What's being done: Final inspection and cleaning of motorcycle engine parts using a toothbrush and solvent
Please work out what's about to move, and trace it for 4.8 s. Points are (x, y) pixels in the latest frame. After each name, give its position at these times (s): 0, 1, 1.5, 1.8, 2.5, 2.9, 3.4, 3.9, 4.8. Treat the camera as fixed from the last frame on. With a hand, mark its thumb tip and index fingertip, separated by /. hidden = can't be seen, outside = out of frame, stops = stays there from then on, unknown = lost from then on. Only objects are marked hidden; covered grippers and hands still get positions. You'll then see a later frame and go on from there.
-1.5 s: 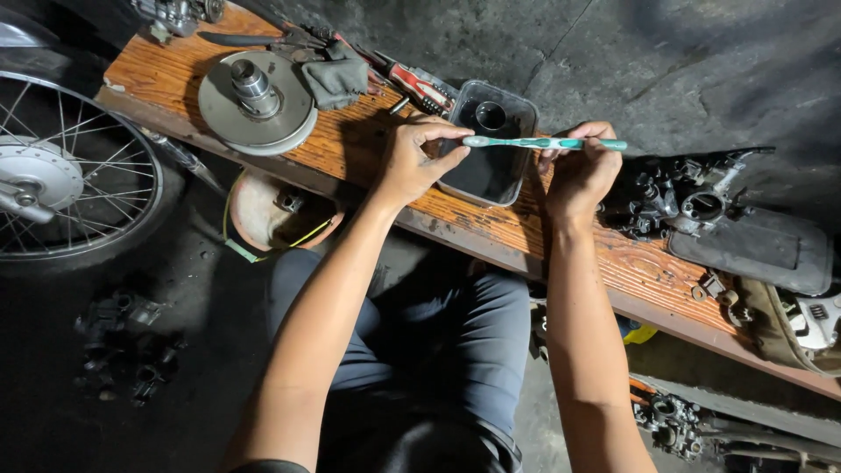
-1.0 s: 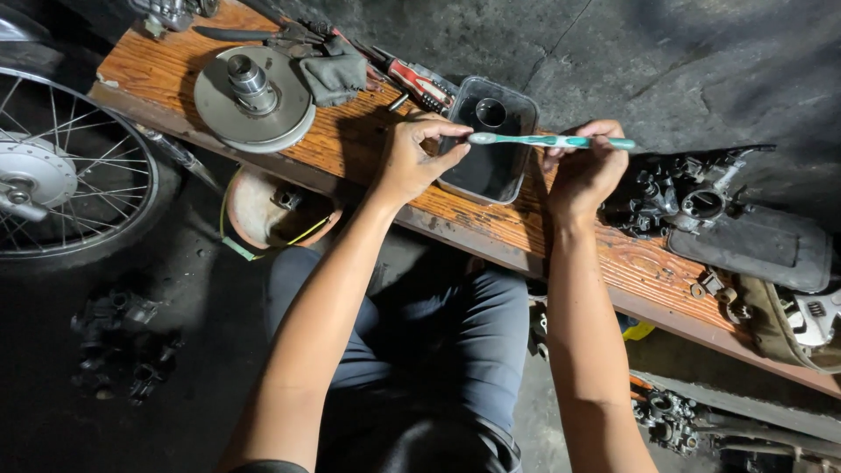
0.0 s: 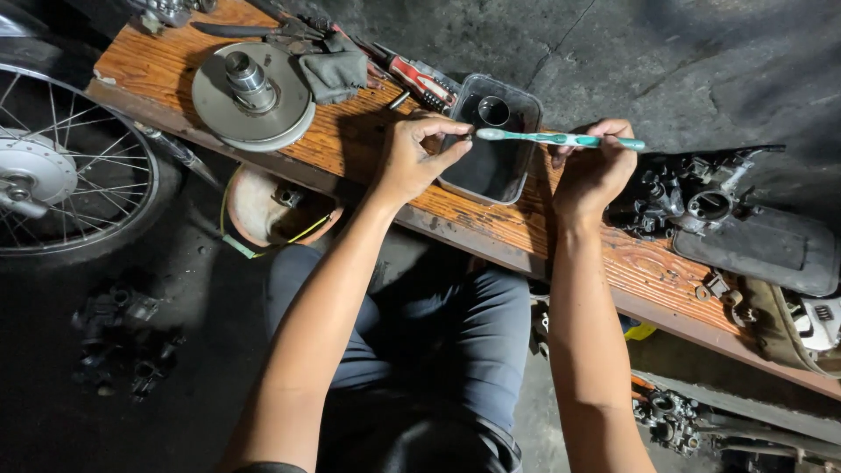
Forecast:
green and white toothbrush: (560, 138) (561, 139) (551, 139) (550, 141) (562, 140) (553, 139) (550, 145) (539, 145) (540, 147)
right hand: (609, 135)/(598, 132) (605, 137)/(597, 132) (599, 133)/(583, 130) (604, 136)/(587, 132) (611, 140)/(597, 132) (601, 136)/(589, 131) (589, 136)/(576, 135) (564, 138)/(549, 136) (568, 135)/(553, 141)

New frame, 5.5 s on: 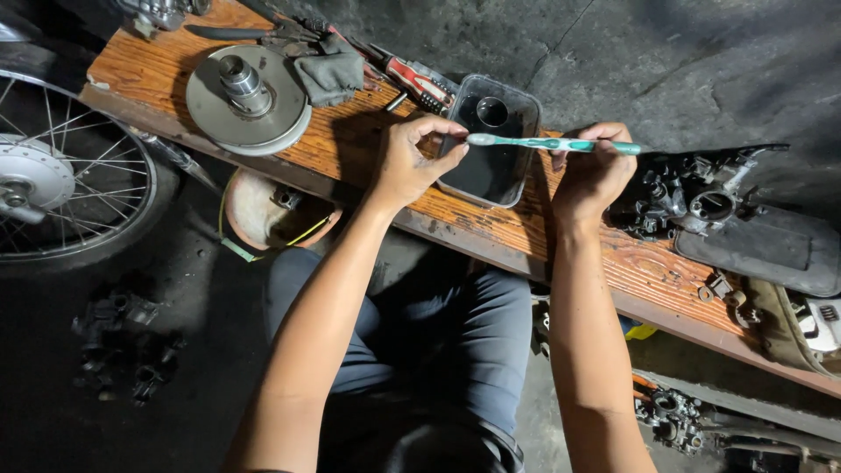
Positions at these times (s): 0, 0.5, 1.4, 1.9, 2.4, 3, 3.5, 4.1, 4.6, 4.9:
green and white toothbrush: (553, 143) (551, 143) (552, 153) (545, 155) stops
tiny metal roller: (467, 139) (467, 139) (468, 145) (469, 142) (388, 119) (372, 116) (358, 113) stops
left hand: (469, 151)/(467, 135) (469, 149)/(472, 133) (471, 155)/(470, 143) (471, 150)/(469, 140) (389, 125)/(387, 114) (396, 139)/(392, 129) (387, 170)/(384, 164) (375, 163)/(373, 155) (386, 134)/(395, 135) (388, 132)/(394, 134)
right hand: (606, 142)/(589, 136) (601, 142)/(585, 137) (594, 142)/(579, 144) (581, 140)/(567, 145) (578, 150)/(565, 152) (578, 146)/(563, 150) stops

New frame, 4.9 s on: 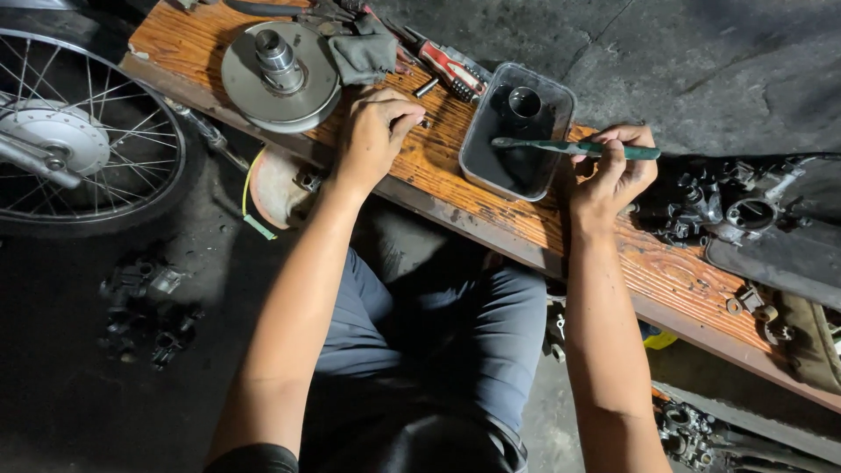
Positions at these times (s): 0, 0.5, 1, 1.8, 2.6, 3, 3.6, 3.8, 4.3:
tiny metal roller: (388, 92) (388, 92) (388, 92) (388, 92) hidden hidden hidden (414, 102) (416, 104)
left hand: (418, 113)/(424, 116) (418, 115)/(424, 118) (416, 115)/(424, 117) (422, 129)/(426, 133) (411, 111)/(410, 120) (413, 90)/(417, 79) (391, 97)/(394, 88) (405, 109)/(415, 94) (407, 112)/(419, 91)

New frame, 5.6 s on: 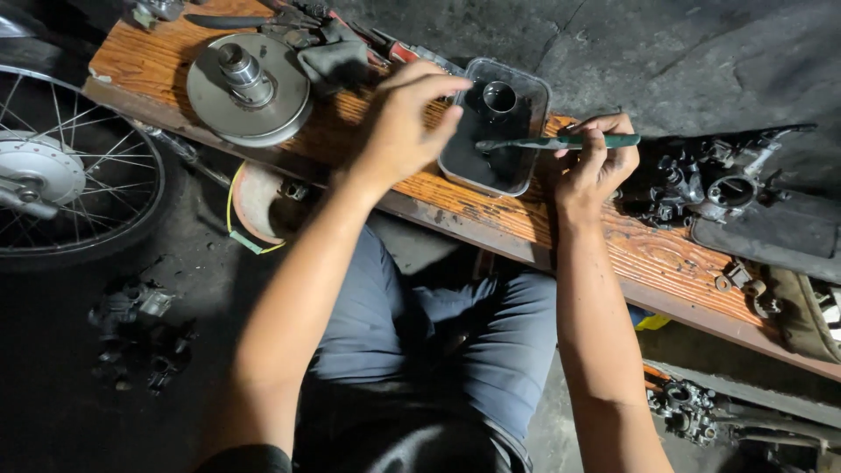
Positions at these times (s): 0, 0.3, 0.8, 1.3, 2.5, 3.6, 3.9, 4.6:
green and white toothbrush: (559, 142) (565, 144) (571, 146) (603, 122) (601, 130) (583, 127) stops
dark flanged metal sleeve: (498, 97) (502, 97) (497, 96) (485, 108) (490, 116) (491, 116) (493, 117) (503, 119)
left hand: (460, 108)/(470, 85) (503, 122)/(487, 96) (505, 118)/(497, 75) (483, 136)/(489, 89) (484, 143)/(509, 61) (482, 139)/(497, 88) (494, 128)/(495, 95) (497, 142)/(515, 78)
right hand: (596, 130)/(583, 133) (603, 131)/(591, 137) (614, 135)/(600, 140) (657, 145)/(636, 131) (650, 136)/(634, 130) (626, 120)/(615, 125) (626, 120)/(613, 123) (616, 113)/(604, 118)

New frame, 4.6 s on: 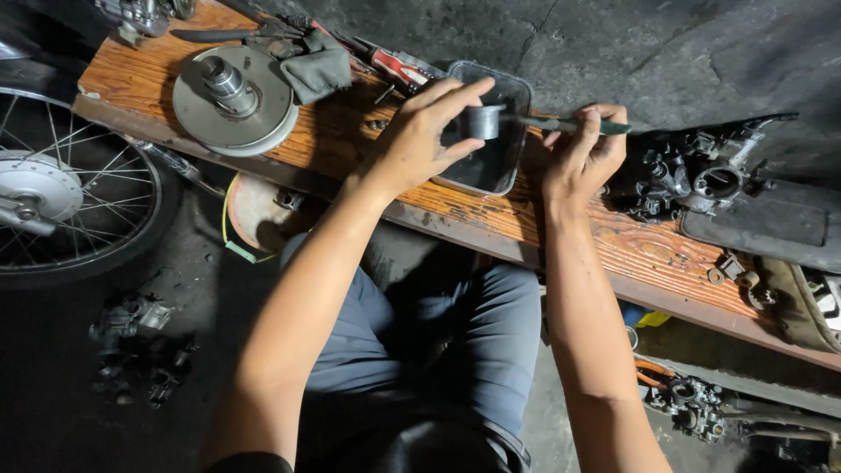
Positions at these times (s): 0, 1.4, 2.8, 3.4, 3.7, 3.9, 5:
green and white toothbrush: (559, 124) (567, 126) (573, 124) (561, 104) (570, 114) (571, 133) (570, 107)
dark flanged metal sleeve: (482, 122) (465, 108) (457, 109) (460, 117) (460, 121) (462, 114) (455, 109)
left hand: (478, 145)/(490, 82) (461, 138)/(446, 82) (451, 128)/(433, 77) (456, 131)/(438, 79) (461, 132)/(439, 80) (459, 131)/(439, 78) (452, 133)/(443, 80)
right hand: (594, 112)/(582, 117) (615, 121)/(599, 121) (624, 108)/(605, 114) (618, 97)/(599, 99) (628, 108)/(610, 107) (622, 111)/(601, 121) (638, 105)/(617, 104)

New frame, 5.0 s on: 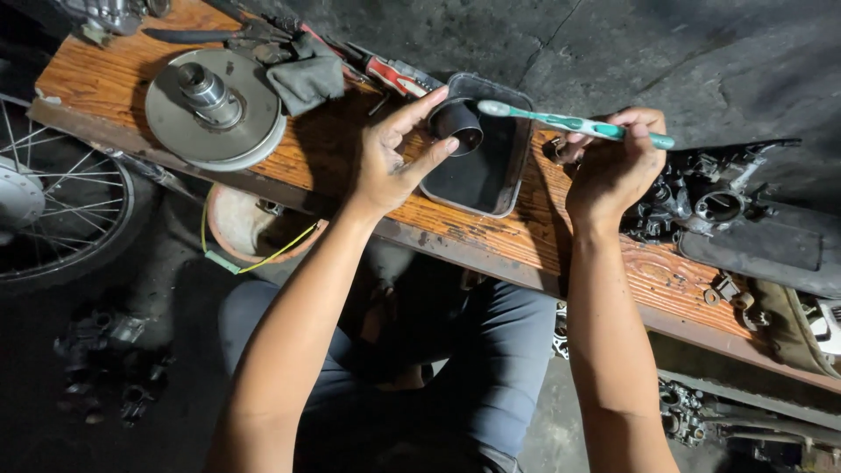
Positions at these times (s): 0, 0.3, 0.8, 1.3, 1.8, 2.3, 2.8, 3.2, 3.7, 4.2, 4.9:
green and white toothbrush: (576, 124) (588, 142) (594, 129) (581, 131) (581, 141) (569, 153) (583, 143) (559, 152) (547, 146) (548, 139) (590, 122)
left hand: (454, 150)/(445, 94) (455, 147)/(443, 79) (462, 137)/(451, 85) (459, 141)/(452, 86) (457, 141)/(440, 87) (453, 150)/(436, 88) (461, 154)/(443, 85) (465, 163)/(454, 95) (467, 161)/(454, 95) stops
right hand: (648, 125)/(625, 123) (650, 139)/(634, 140) (663, 130)/(638, 127) (646, 130)/(628, 125) (648, 136)/(623, 138) (622, 140)/(602, 144) (643, 145)/(626, 141) (601, 149)/(590, 145) (581, 145)/(567, 136) (556, 148)/(583, 129) (614, 119)/(645, 109)

